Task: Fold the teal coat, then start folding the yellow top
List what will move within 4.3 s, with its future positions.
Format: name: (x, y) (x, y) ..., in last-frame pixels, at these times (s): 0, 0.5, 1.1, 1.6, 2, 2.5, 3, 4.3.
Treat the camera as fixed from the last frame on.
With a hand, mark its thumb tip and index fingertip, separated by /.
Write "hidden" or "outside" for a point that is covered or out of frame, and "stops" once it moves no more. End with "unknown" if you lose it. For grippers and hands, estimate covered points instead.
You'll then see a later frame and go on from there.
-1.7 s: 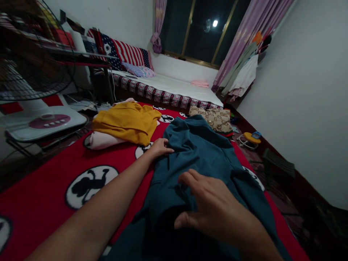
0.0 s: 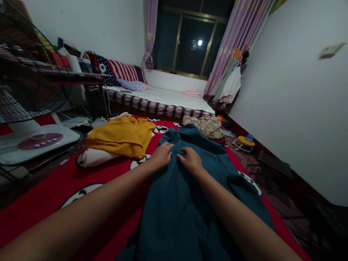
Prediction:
teal coat: (190, 190) (190, 184) (187, 180) (188, 178) (187, 178) (193, 193) (191, 206) (196, 203)
left hand: (171, 153)/(175, 145) (178, 136)/(175, 137) (172, 129)/(170, 133) (175, 145)/(173, 133) (177, 145)/(178, 136) (168, 167)/(174, 159) (162, 203)/(165, 203) outside
right hand: (178, 156)/(181, 152) (178, 157)/(178, 152) (180, 149)/(180, 151) (192, 158)/(193, 158) (178, 150)/(175, 145) (188, 168)/(184, 160) (190, 179)/(183, 176) outside

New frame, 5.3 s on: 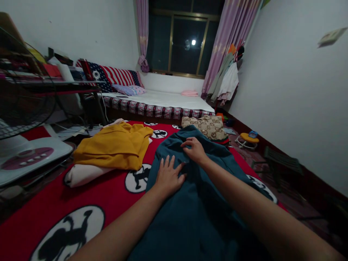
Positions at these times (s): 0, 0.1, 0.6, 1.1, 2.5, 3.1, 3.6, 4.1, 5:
teal coat: (193, 192) (192, 189) (192, 183) (193, 183) (190, 194) (196, 212) (193, 222) (188, 236) outside
left hand: (186, 175)/(184, 162) (187, 175)/(185, 163) (187, 175)/(185, 163) (188, 175)/(186, 163) (180, 166)/(178, 158) (188, 174)/(180, 160) (184, 171)/(186, 169) (188, 183)/(187, 182) outside
right hand: (185, 148)/(181, 146) (181, 141)/(178, 140) (175, 143)/(176, 142) (185, 131)/(183, 132) (197, 175)/(193, 166) outside/(292, 257) unknown

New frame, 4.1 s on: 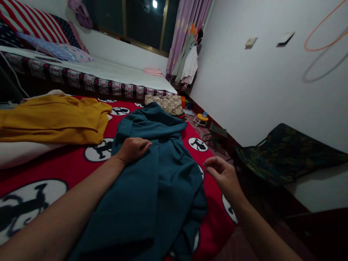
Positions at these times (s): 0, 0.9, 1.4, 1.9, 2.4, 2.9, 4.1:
teal coat: (152, 178) (154, 188) (163, 193) (166, 174) (157, 165) (160, 168) (150, 153)
left hand: (151, 145)/(150, 146) (175, 178)/(167, 181) (176, 189)/(175, 189) (177, 182)/(179, 182) (131, 136)/(146, 129) (146, 118)/(155, 122) (160, 125)/(161, 121)
right hand: (204, 167)/(205, 166) (191, 211)/(186, 209) (241, 214)/(243, 217) (193, 174)/(187, 167) (200, 192)/(199, 175) (208, 190)/(201, 185) (180, 126)/(171, 118)

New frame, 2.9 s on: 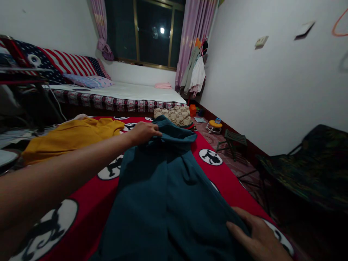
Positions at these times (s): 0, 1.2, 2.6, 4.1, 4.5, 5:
teal coat: (166, 188) (157, 169) (154, 167) (152, 170) (156, 180) (153, 179)
left hand: (152, 133)/(161, 136) (166, 139)/(168, 135) (153, 148)/(156, 149) (82, 114)/(86, 113) (115, 137)/(117, 136) (118, 175)/(129, 164)
right hand: (225, 220)/(216, 211) (189, 138)/(179, 130) (167, 134)/(166, 128) (155, 142)/(155, 136) (156, 146)/(155, 143) (159, 159)/(156, 149)

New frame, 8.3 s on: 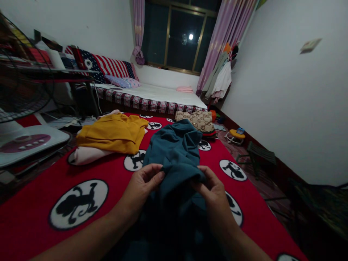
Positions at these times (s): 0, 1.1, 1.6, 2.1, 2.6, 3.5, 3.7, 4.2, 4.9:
teal coat: (174, 185) (175, 174) (173, 175) (173, 174) (172, 174) (174, 173) stops
left hand: (169, 173)/(166, 169) (175, 156)/(178, 155) (165, 149)/(163, 149) (183, 163)/(184, 151) (181, 166)/(181, 156) (171, 151)/(171, 146) (171, 151)/(172, 146) (170, 152)/(172, 149) (171, 153)/(174, 149)
right hand: (190, 180)/(192, 173) (197, 136)/(194, 135) (192, 130)/(191, 128) (198, 136)/(197, 130) (189, 132)/(191, 136) (199, 152)/(200, 154) (203, 151)/(204, 153) (201, 151)/(202, 152) (192, 138)/(191, 139)

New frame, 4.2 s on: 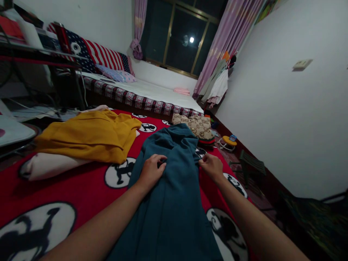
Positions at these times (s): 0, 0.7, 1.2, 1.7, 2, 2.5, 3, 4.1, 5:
teal coat: (169, 190) (170, 188) (168, 198) (163, 230) (163, 230) (163, 230) (163, 230) (166, 209) hidden
left hand: (165, 163)/(167, 160) (166, 165)/(170, 160) (161, 162)/(166, 161) (180, 208)/(185, 198) outside outside outside (110, 254)/outside unknown
right hand: (199, 162)/(200, 164) (189, 147)/(188, 147) (179, 157)/(179, 150) (205, 217)/(197, 209) outside outside outside/(223, 254) outside/(190, 256) unknown

